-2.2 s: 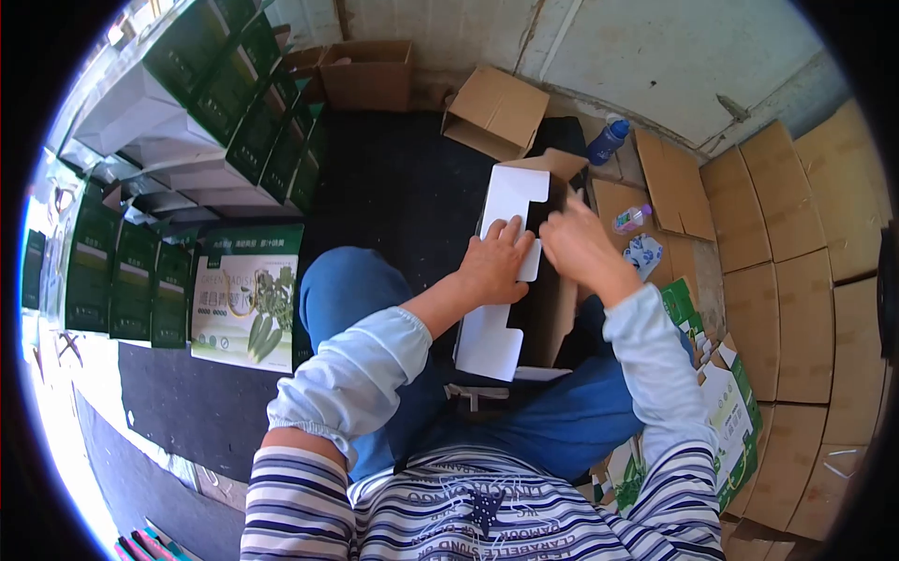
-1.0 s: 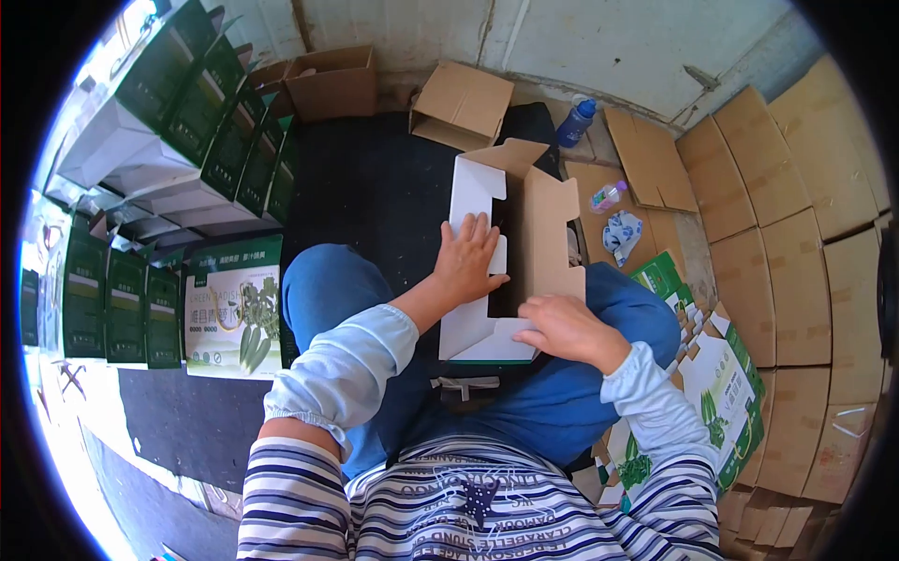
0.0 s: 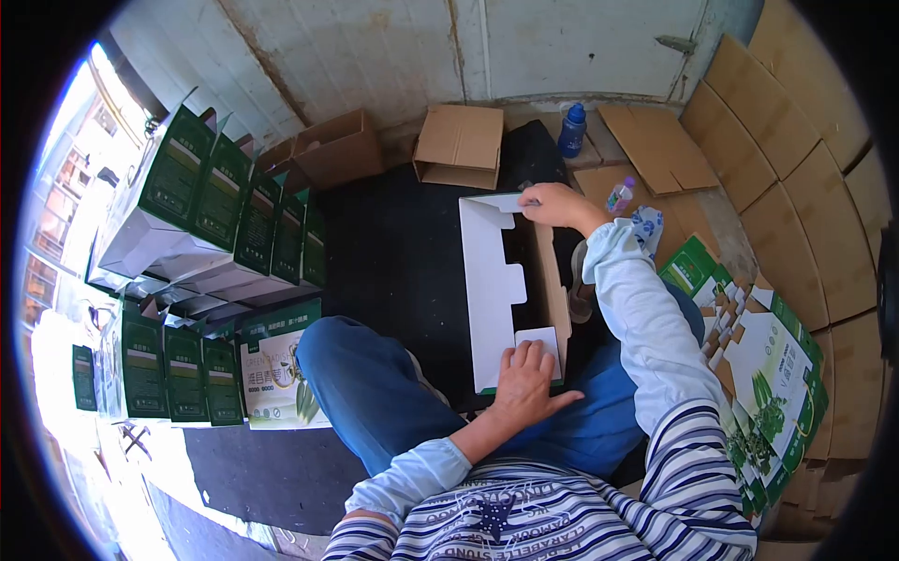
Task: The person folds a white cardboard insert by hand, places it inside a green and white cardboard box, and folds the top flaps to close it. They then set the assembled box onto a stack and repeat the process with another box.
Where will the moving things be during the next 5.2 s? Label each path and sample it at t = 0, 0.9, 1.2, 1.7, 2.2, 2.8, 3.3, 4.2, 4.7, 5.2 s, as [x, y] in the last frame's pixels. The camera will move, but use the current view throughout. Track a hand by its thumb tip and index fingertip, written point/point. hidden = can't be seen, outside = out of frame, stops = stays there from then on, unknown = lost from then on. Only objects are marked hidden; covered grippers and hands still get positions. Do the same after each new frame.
green and white cardboard box: [514, 292] [473, 289] [476, 285] [480, 286] [486, 288] [483, 302] [470, 252] [466, 298] stops
left hand: [564, 387]/[548, 356] [448, 341]/[437, 330] [462, 345]/[421, 317] [475, 352]/[458, 323] [485, 358]/[470, 328] [359, 337]/[378, 339] [335, 320]/[356, 301] [379, 313]/[377, 308] [400, 312]/[394, 308] [394, 309]/[380, 300]
right hand: [530, 211]/[524, 201] [494, 225]/[515, 218] [490, 224]/[507, 205] [526, 294]/[511, 259] [529, 294]/[523, 259] [552, 208]/[561, 236] [606, 168]/[569, 188] [551, 258]/[545, 261] [535, 272]/[529, 258] [539, 265]/[538, 229]

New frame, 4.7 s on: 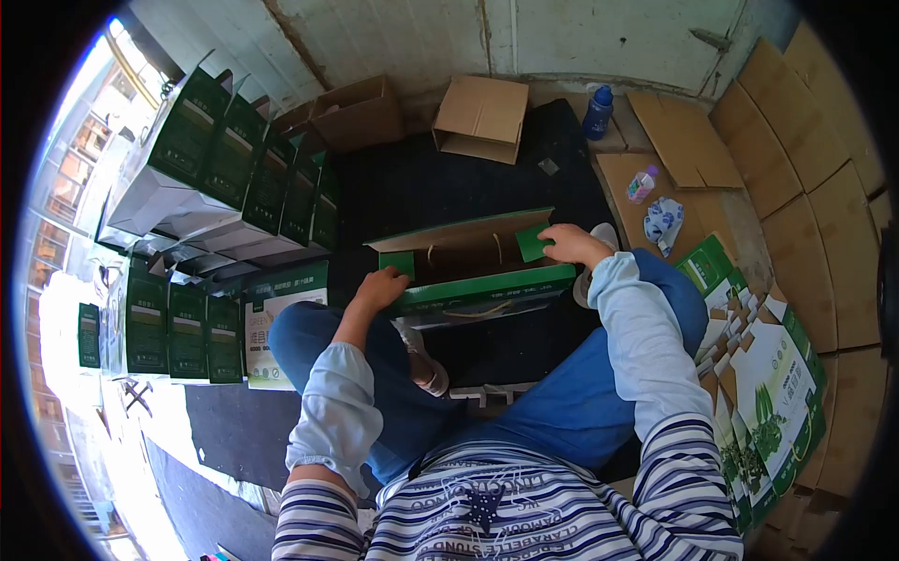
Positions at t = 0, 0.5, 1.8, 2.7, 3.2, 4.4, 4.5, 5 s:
left hand: [404, 279]/[399, 274] [398, 275]/[386, 265] [386, 283]/[376, 273] [377, 289]/[372, 292] [387, 294]/[372, 302] [404, 295]/[378, 291] stops
right hand: [546, 251]/[541, 235] [551, 243]/[553, 206] [541, 259]/[545, 222] [529, 264]/[521, 231] [529, 264]/[521, 231] [529, 267]/[519, 228] [529, 268]/[520, 229] [522, 245]/[528, 218]

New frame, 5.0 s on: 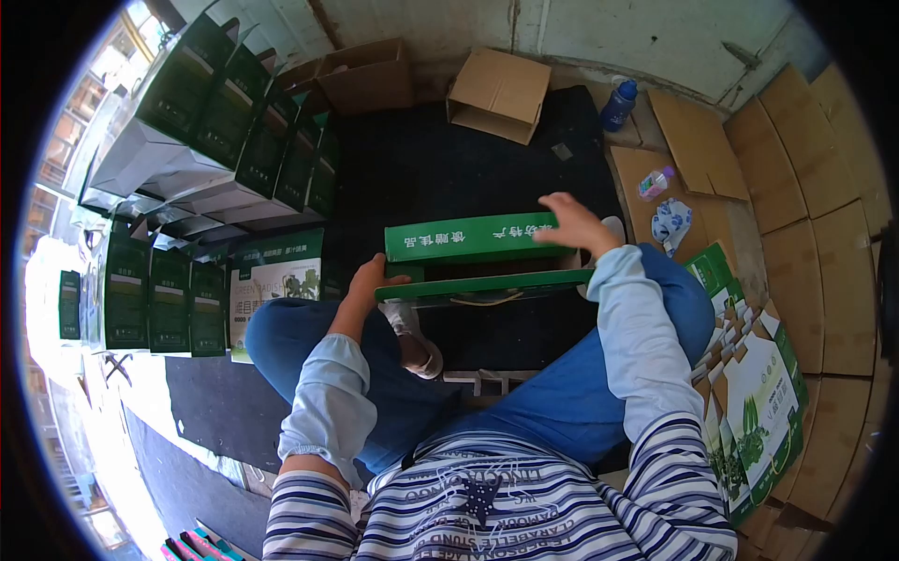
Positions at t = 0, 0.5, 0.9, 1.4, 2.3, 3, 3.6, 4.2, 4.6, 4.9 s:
green and white cardboard box: [480, 259] [484, 257] [485, 258] [481, 260] [207, 167] [246, 312] [238, 304] [245, 300] stops
left hand: [406, 280]/[385, 266] [405, 281]/[384, 265] [406, 279]/[386, 265] [389, 312]/[388, 297] [56, 237]/[59, 226] [308, 335]/[269, 316] [293, 312]/[263, 299] [431, 319]/[368, 272] [391, 319]/[337, 278] [392, 300]/[381, 255]
right hand: [541, 232]/[549, 204] [562, 266]/[577, 250] [558, 262]/[571, 243] [579, 291]/[577, 275] [371, 142]/[380, 121] [325, 328]/[335, 312] [330, 378]/[316, 356] [684, 296]/[695, 272] [659, 324]/[692, 288] [635, 322]/[671, 282]

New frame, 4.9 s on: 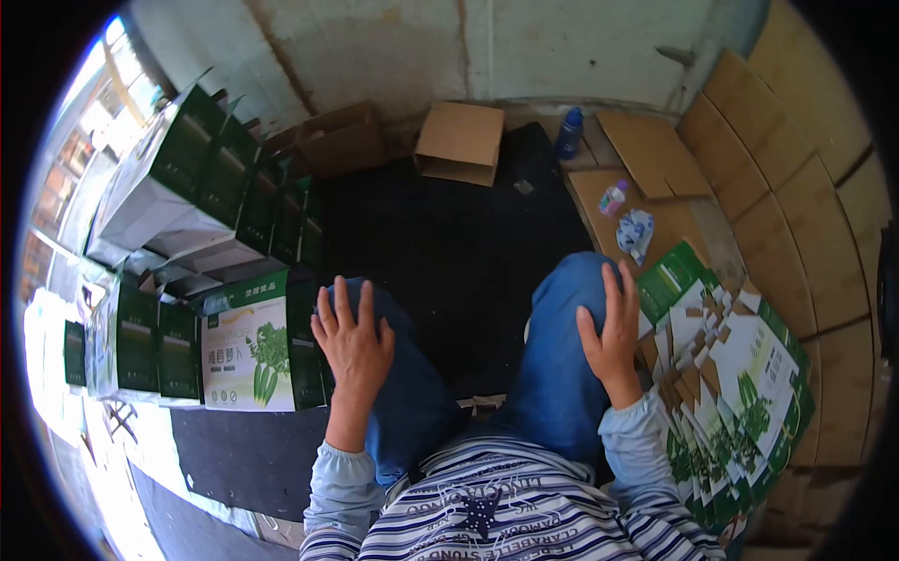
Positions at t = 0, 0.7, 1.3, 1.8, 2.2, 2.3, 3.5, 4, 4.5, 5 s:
green and white cardboard box: [756, 379] [756, 379] [758, 370] [770, 350] [686, 172] [602, 151] [411, 275] [454, 240] [449, 233] [446, 233]
left hand: [377, 323]/[365, 285] [392, 288]/[374, 281] [385, 287]/[368, 282] [382, 290]/[365, 283] [421, 224]/[426, 218] [386, 189]/[410, 188] [399, 233]/[405, 227] [421, 242]/[417, 212] [421, 269]/[424, 209] [432, 277]/[444, 221]
right hand: [585, 310]/[609, 268] [670, 379]/[670, 374] [743, 399]/[729, 399] [774, 372]/[770, 368] [756, 273]/[744, 254] [709, 235]/[693, 217] [479, 259]/[481, 250] [501, 201]/[502, 199] [493, 197]/[496, 195] [501, 166]/[498, 142]

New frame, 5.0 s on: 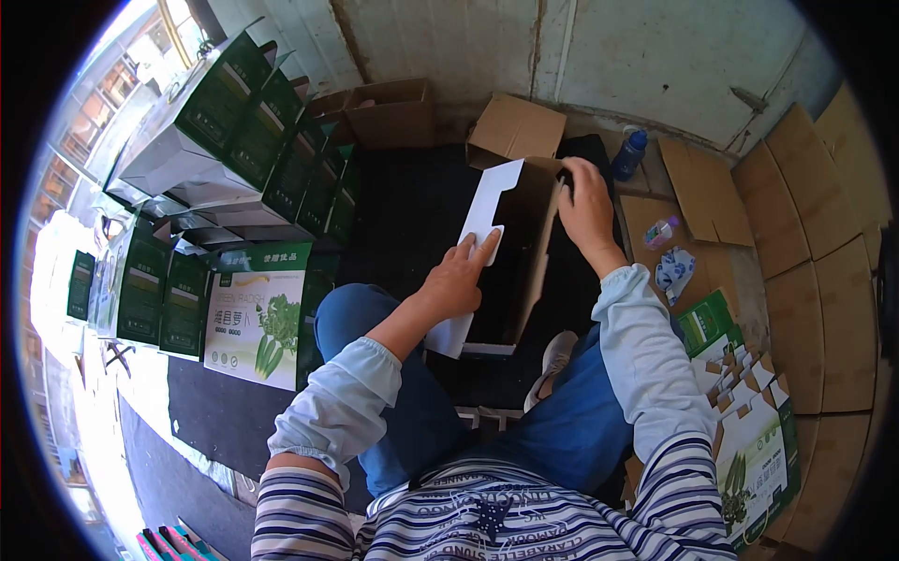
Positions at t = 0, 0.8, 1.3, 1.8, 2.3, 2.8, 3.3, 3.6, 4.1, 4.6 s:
green and white cardboard box: [500, 255] [509, 257] [517, 271] [517, 265] [511, 265] [504, 261] [497, 278] [490, 276] [492, 272] [492, 284]
left hand: [469, 289]/[494, 231] [483, 289]/[507, 234] [491, 288]/[508, 244] [491, 284]/[483, 256] [516, 351]/[519, 329] [510, 353]/[512, 332] [488, 350]/[480, 327] [478, 333]/[456, 304] [491, 348]/[478, 314] [382, 316]/[405, 326]
right hand: [568, 185]/[569, 158] [511, 308]/[532, 297] [526, 383]/[521, 367] [523, 309]/[521, 303] [559, 213]/[566, 208] [571, 203]/[573, 171] [556, 203]/[549, 230] [545, 255]/[539, 217] [530, 277]/[531, 248] [570, 194]/[568, 198]

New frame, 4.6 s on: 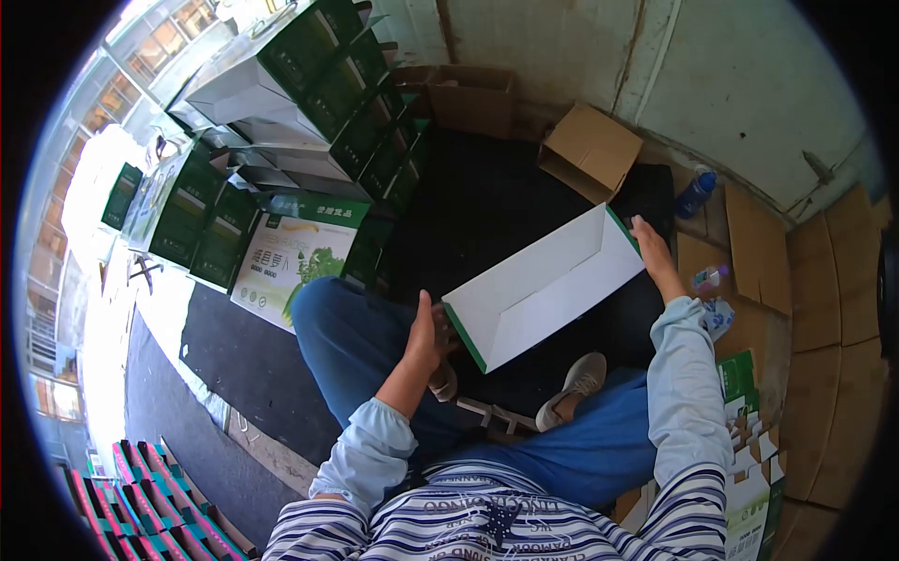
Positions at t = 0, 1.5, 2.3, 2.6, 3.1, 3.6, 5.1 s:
green and white cardboard box: [542, 288] [528, 289] [528, 283] [523, 287] [524, 291] [520, 292] [529, 283]
left hand: [427, 292]/[446, 307] [430, 284]/[437, 278] [448, 292]/[446, 271] [446, 291]/[446, 273] [439, 291]/[438, 281] [431, 276]/[437, 277] [453, 276]/[437, 269]
right hand: [637, 218]/[632, 221] [621, 262]/[609, 270] [614, 260]/[623, 233] [603, 264]/[604, 233] [571, 280]/[585, 241] [578, 292]/[586, 254] [603, 274]/[602, 280]

